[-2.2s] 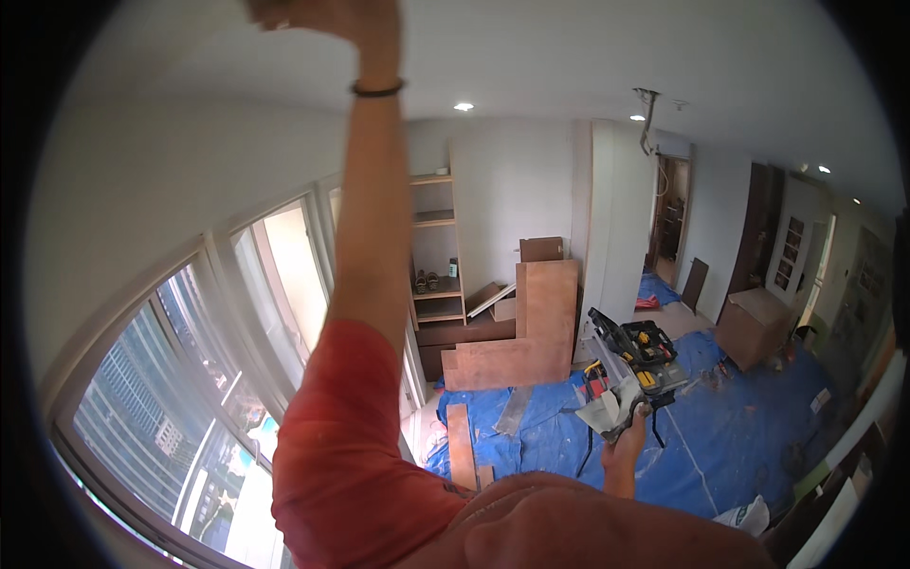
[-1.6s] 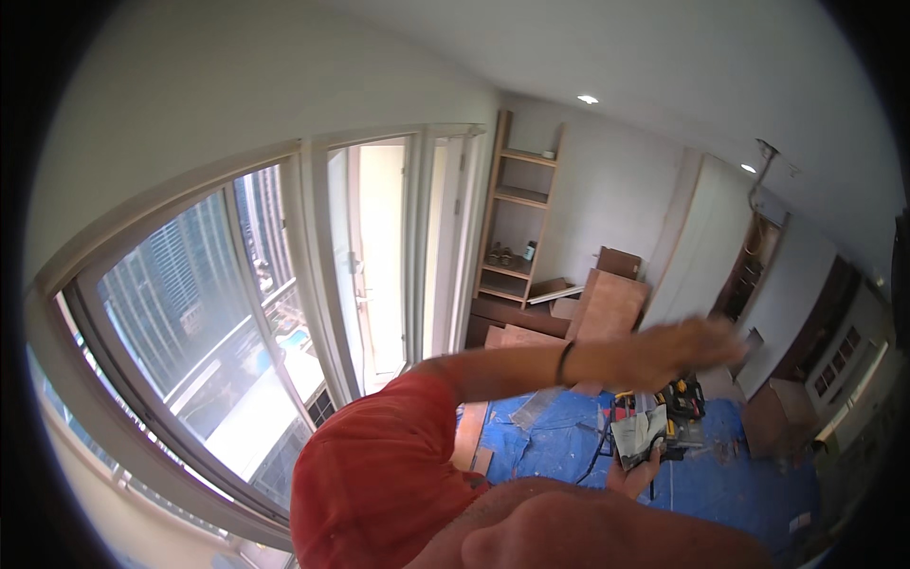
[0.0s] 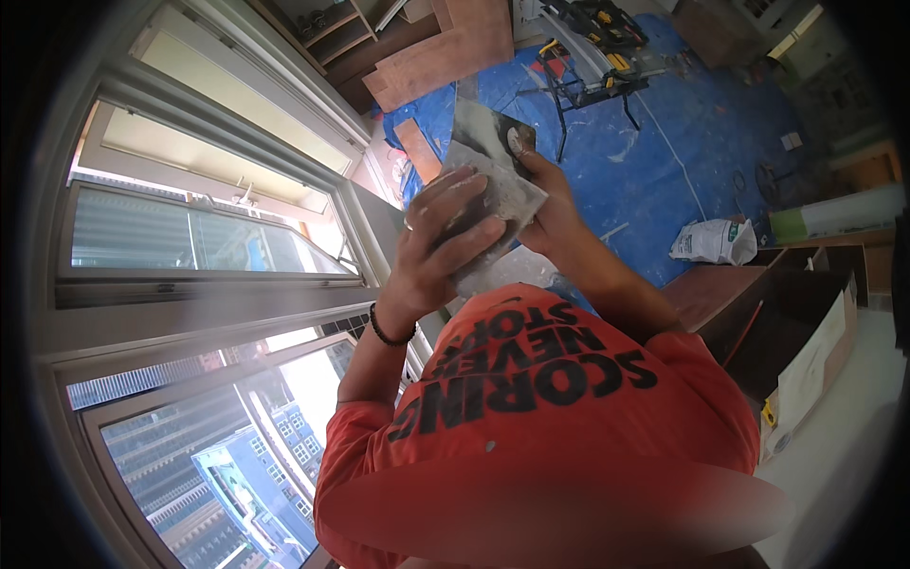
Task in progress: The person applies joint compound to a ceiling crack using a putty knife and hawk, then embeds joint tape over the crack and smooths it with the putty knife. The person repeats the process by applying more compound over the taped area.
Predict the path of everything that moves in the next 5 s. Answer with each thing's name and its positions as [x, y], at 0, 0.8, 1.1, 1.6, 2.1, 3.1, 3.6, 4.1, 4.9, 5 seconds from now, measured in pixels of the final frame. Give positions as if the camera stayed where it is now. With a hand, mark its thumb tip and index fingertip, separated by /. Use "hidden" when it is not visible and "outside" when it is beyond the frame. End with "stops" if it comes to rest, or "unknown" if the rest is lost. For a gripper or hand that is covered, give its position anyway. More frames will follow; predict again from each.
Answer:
flat rectangular steel putty blade: [486, 211] [484, 192] [206, 264] hidden hidden hidden hidden hidden hidden hidden
flat steel putty blade smeared with white compound: [493, 135] [523, 121] [516, 161] [500, 166] [502, 156] [599, 144] [570, 147] [613, 147] [573, 139] [564, 136]
left hand: [485, 241]/[495, 216] [463, 192]/[458, 174] [221, 296]/[186, 277] unknown
right hand: [520, 137]/[482, 134] [539, 115]/[517, 115] [538, 133]/[512, 131] [530, 132]/[487, 129] [537, 123]/[491, 124] [646, 118]/[591, 112] [607, 116]/[559, 119] [656, 121]/[611, 110] [619, 101]/[567, 98] [603, 98]/[557, 100]

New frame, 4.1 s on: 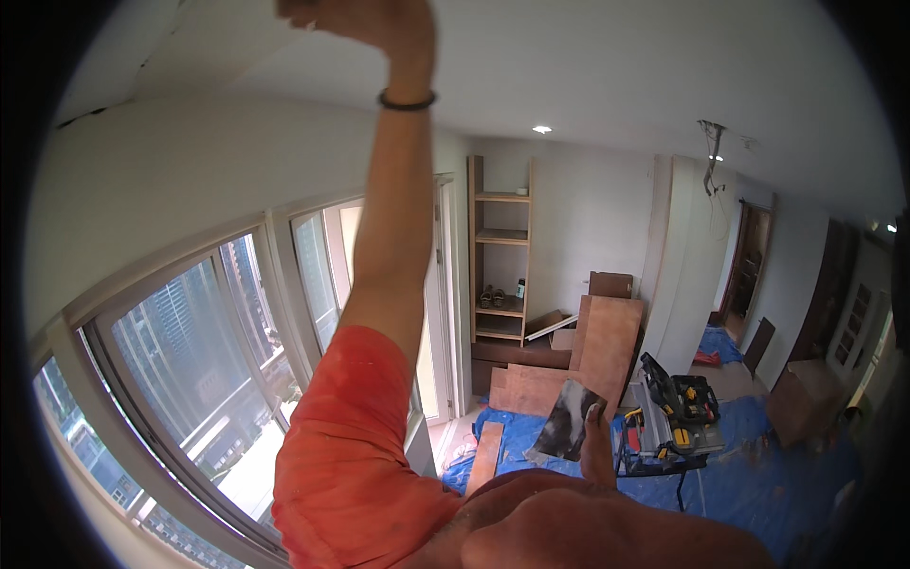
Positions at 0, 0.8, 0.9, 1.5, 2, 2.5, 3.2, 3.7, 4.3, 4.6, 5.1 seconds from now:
flat rectangular steel putty blade: [301, 6] [143, 101] [147, 95] [299, 17] [643, 41] [185, 98] [401, 324] [617, 475] [588, 454] [647, 501] outside
flat steel putty blade smeared with white compound: [567, 421] [544, 409] [542, 408] [557, 415] [601, 432] [578, 415] [606, 443] [617, 486] [623, 548] outside outside
left hand: outside [146, 102]/[147, 92] [144, 93]/[147, 79] outside [599, 40]/outside [195, 77]/[190, 75] outside [599, 475]/[622, 476] [581, 444]/[588, 445] [650, 487]/[667, 484] outside
right hand: [598, 403]/[581, 402] [576, 385]/[557, 389] [570, 384]/[553, 390] [591, 395]/[569, 396] [630, 417]/[613, 415] [598, 397]/[591, 399] [638, 429]/[621, 430] [636, 484]/[625, 468] [641, 559]/[641, 545] outside outside

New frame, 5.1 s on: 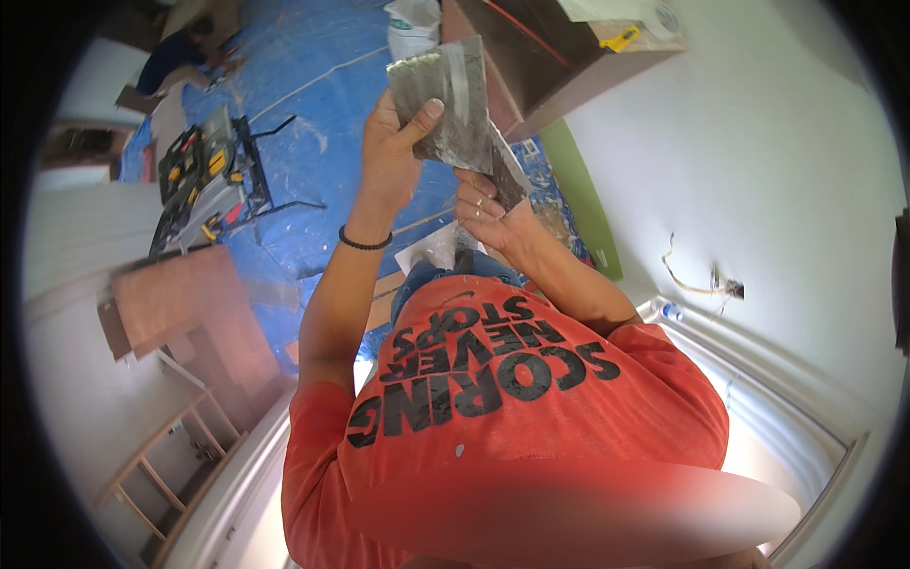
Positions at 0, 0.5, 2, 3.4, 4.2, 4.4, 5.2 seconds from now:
flat rectangular steel putty blade: [444, 102] [491, 124] [538, 244] outside [622, 5] [668, 121] [685, 268]
flat steel putty blade smeared with white compound: [505, 168] [561, 150] [577, 174] [640, 339] [656, 227] [664, 180] [697, 348]
left hand: [437, 99]/[433, 77] [481, 126]/[489, 93] [516, 268]/[551, 272] outside outside [659, 126]/[667, 103] [698, 253]/[700, 251]
right hand: [482, 152]/[486, 171] [593, 151]/[574, 133] [594, 188]/[577, 168] [654, 351]/[652, 337] [677, 245]/[672, 228] [685, 196]/[676, 175] [705, 369]/[697, 358]

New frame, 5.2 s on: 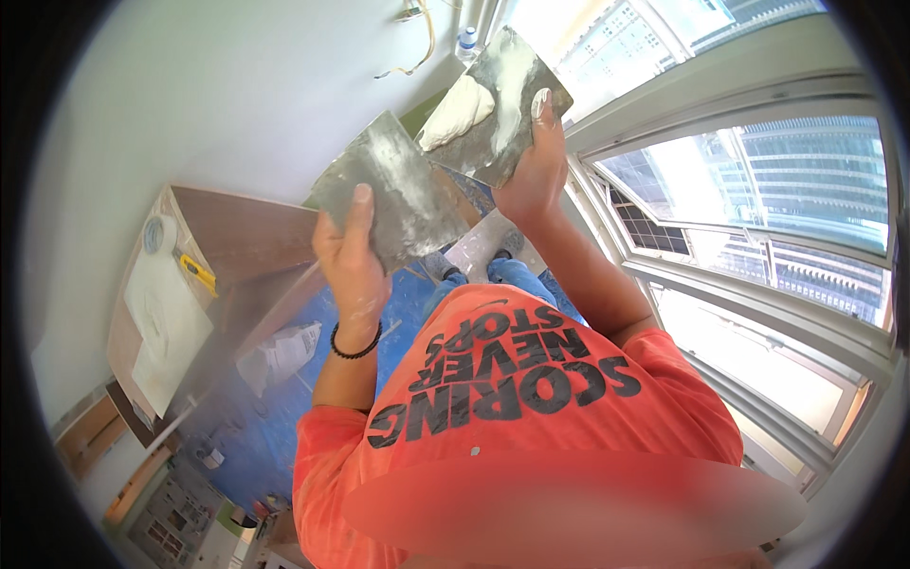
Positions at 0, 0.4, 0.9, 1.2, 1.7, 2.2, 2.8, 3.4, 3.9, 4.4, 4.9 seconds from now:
flat rectangular steel putty blade: [387, 192] [483, 124] [604, 203] [635, 164] [656, 188] [677, 255] [710, 275] hidden hidden hidden hidden
flat steel putty blade smeared with white compound: [498, 108] [552, 204] [657, 209] [686, 224] [712, 244] [728, 257] [728, 285] [735, 334] [712, 395] [703, 407] [696, 402]
left hand: [358, 191]/[356, 168] [446, 126]/[445, 103] [583, 223]/[622, 209] [639, 155]/[628, 118] [665, 182]/[654, 156] [689, 240]/[685, 211] [683, 258]/[718, 285] unknown
right hand: [528, 102]/[513, 87] [579, 180]/[564, 180] [687, 200]/[665, 186] [711, 218]/[691, 203] [733, 248]/[720, 234] [744, 269]/[741, 259] [739, 296]/[736, 282] [746, 362]/[748, 345] [717, 422]/[721, 408] [707, 433]/[713, 417] [701, 427]/[706, 411]

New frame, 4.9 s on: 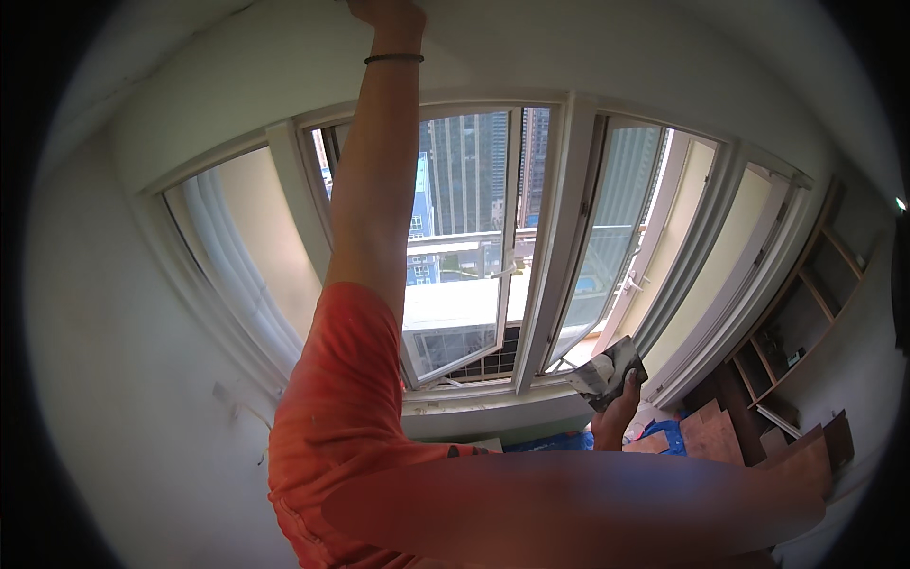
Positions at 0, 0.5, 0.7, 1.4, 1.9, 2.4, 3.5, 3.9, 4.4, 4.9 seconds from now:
flat rectangular steel putty blade: hidden hidden hidden hidden hidden outside [408, 333] [481, 363] [516, 378] [506, 367]
flat steel putty blade smeared with white compound: [607, 374] [611, 377] [613, 372] [614, 380] [607, 369] [587, 361] [534, 319] [533, 327] [531, 349] [548, 332]
left hand: outside outside outside outside outside outside [400, 345]/[403, 326] [465, 351]/[463, 342] [509, 401]/[526, 377] [487, 389]/[520, 356]
right hand: [634, 371]/[629, 359] [639, 374]/[635, 361] [642, 370]/[635, 358] [641, 377]/[635, 365] [637, 364]/[630, 352] [615, 353]/[605, 343] [565, 317]/[549, 308] [557, 315]/[537, 321] [546, 338]/[529, 336] [562, 323]/[545, 326]

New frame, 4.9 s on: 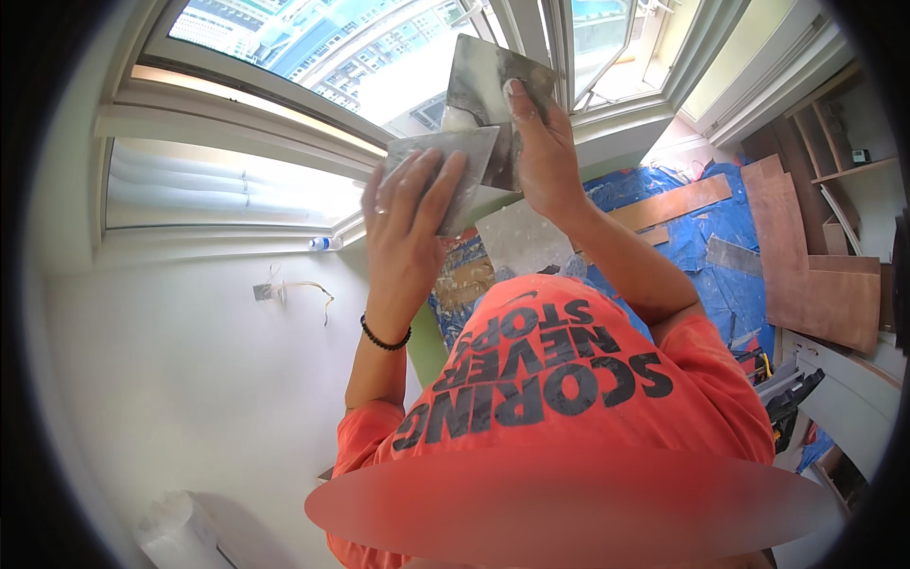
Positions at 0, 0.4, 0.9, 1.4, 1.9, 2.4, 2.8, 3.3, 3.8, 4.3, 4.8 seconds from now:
flat rectangular steel putty blade: [444, 178] [354, 157] hidden hidden hidden hidden hidden hidden hidden hidden hidden
flat steel putty blade smeared with white compound: [498, 102] [546, 14] [487, 57] [470, 39] [479, 34] [464, 39] [476, 45] [514, 61] [565, 87] [596, 109] [585, 122]
left hand: [433, 215]/[455, 159] [355, 197]/[338, 166] unknown
right hand: [515, 83]/[491, 92] [570, 4]/outside [514, 30]/[501, 27] [494, 13]/[488, 10] [500, 14]/[495, 11] [483, 17]/[478, 16] [494, 25]/[489, 23] [541, 44]/[534, 42] [594, 73]/[583, 65] [629, 99]/[615, 85] [615, 110]/[601, 95]

